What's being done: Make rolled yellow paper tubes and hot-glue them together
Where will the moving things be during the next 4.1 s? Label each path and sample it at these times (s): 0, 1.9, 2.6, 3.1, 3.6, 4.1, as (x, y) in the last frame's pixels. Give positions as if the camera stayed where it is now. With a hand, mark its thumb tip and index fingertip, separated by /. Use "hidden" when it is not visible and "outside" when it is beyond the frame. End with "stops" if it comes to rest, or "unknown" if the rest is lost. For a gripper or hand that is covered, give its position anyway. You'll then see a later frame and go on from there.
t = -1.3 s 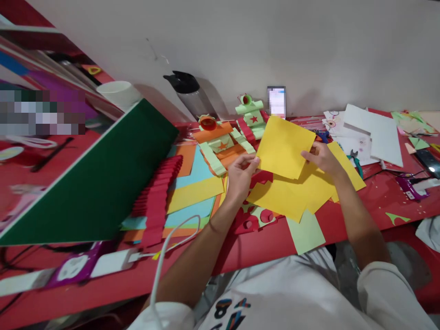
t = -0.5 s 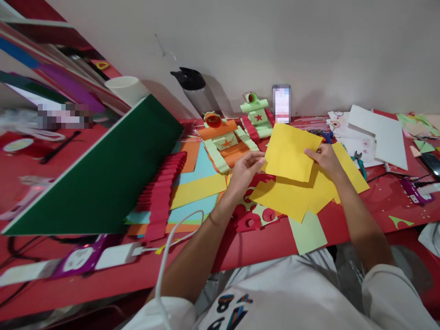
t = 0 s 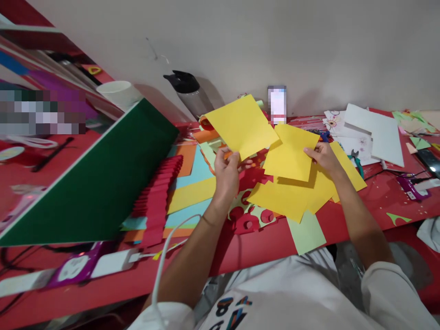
small yellow paper square: (292, 154) hidden (302, 159) (295, 155) (297, 154) (303, 148)
pair of yellow paper squares: (242, 126) (279, 145) (267, 148) (203, 118) (193, 123) (232, 164)
left hand: (242, 151)/(234, 153) (260, 158)/(259, 156) (260, 158)/(257, 156) (217, 143)/(211, 145) (212, 144)/(211, 148) (235, 160)/(236, 157)

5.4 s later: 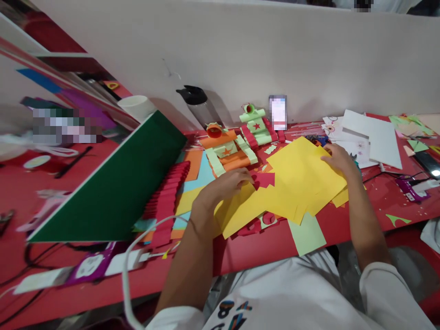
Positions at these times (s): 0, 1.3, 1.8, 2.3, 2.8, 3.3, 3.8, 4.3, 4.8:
small yellow paper square: (318, 160) (347, 137) (343, 136) (323, 147) (303, 159) (283, 170) (282, 179) (285, 183) (288, 188)
pair of yellow paper squares: (242, 206) (227, 199) stops
large yellow paper sheet: (305, 179) (338, 129) (329, 142) (292, 163) (295, 187) (303, 200) (292, 210) (294, 216) (288, 220)
right hand: (322, 158)/(321, 155) (360, 131)/(358, 130) (351, 132)/(345, 132) (311, 153)/(310, 149) (304, 163)/(299, 153) (295, 156)/(300, 158) (304, 167)/(302, 160) (294, 172)/(287, 164) (292, 173)/(290, 167)

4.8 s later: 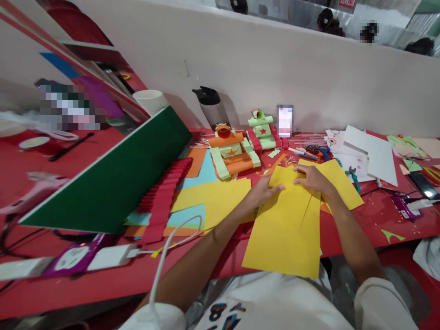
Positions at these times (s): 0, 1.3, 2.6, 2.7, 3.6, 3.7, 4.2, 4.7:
left hand: (289, 186)/(285, 184) (288, 180)/(287, 175) (286, 179)/(285, 171) (286, 179)/(286, 171) (289, 181)/(288, 178) (289, 182)/(288, 179) (291, 185)/(290, 186) (292, 188)/(289, 189)
right hand: (293, 181)/(291, 175) (288, 171)/(291, 178) stops

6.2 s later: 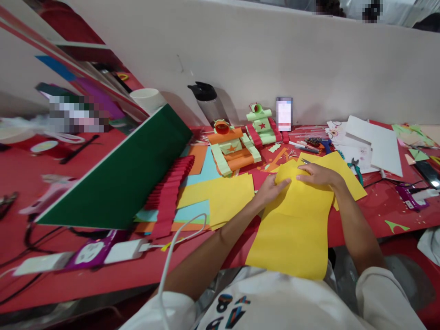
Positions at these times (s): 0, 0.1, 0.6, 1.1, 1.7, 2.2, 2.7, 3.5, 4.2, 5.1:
small yellow paper square: (291, 190) (292, 191) (291, 190) (290, 190) (289, 187) (288, 188) (290, 188) (286, 187) (273, 189) (278, 183)
large yellow paper sheet: (293, 224) (292, 223) (293, 223) (293, 222) (296, 220) (297, 220) (299, 221) (297, 218) (285, 219) (284, 218)
light green pen: hidden hidden hidden hidden hidden hidden hidden hidden (316, 186) (308, 175)
left hand: (293, 178)/(293, 176) (290, 175)/(291, 173) (294, 179)/(287, 187) (292, 177)/(289, 180) (290, 175)/(287, 175) (288, 174)/(287, 174) (289, 175)/(287, 174) (287, 174)/(284, 174) (255, 186)/(263, 181) (276, 186)/(280, 185)

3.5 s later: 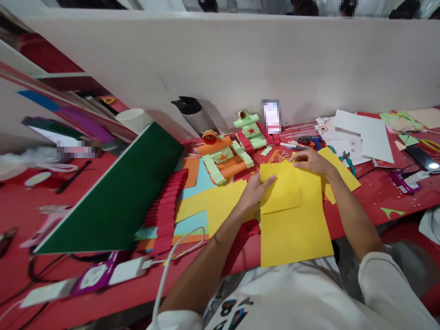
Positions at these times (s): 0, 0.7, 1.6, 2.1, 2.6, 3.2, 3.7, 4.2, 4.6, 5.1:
small yellow paper square: (280, 187) (269, 188) (272, 180) (266, 181) stops
large yellow paper sheet: (294, 216) (284, 219) stops
light green pen: hidden (311, 182) (303, 173) (292, 146) (291, 141) (290, 135) (290, 154) (286, 162) (284, 161) (287, 164)
left hand: (278, 175)/(277, 175) (251, 190)/(259, 184) (272, 187)/(276, 186) (272, 187)/(277, 183) (269, 191)/(277, 187) (268, 190)/(275, 185) (272, 188)/(276, 185) (272, 183)/(277, 184) stops
right hand: (292, 165)/(288, 164) (274, 169)/(271, 171) (305, 177)/(307, 177) (289, 152)/(285, 153) unknown

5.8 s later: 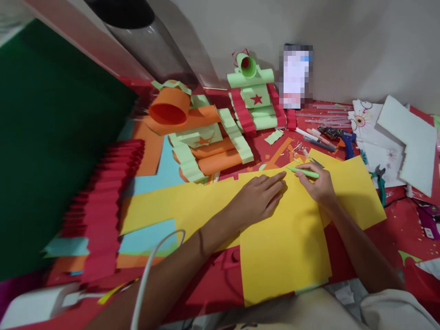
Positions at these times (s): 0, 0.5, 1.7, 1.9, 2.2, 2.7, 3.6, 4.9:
light green pen: (304, 172) (305, 174) (307, 177) (310, 173) (308, 183) (307, 182) (308, 187) (307, 192)
left hand: (279, 195)/(285, 191) (279, 195)/(283, 190) (279, 195)/(284, 190) (282, 195)/(285, 190) (281, 197)/(285, 194) (278, 198)/(287, 191) (281, 199)/(287, 191) (285, 206)/(286, 201)
right hand: (297, 173)/(296, 171) (297, 173)/(297, 174) (298, 176)/(300, 180) (301, 174)/(300, 174) (299, 183)/(300, 183) (300, 184)/(302, 186) (299, 189)/(303, 191) (299, 196)/(303, 198)

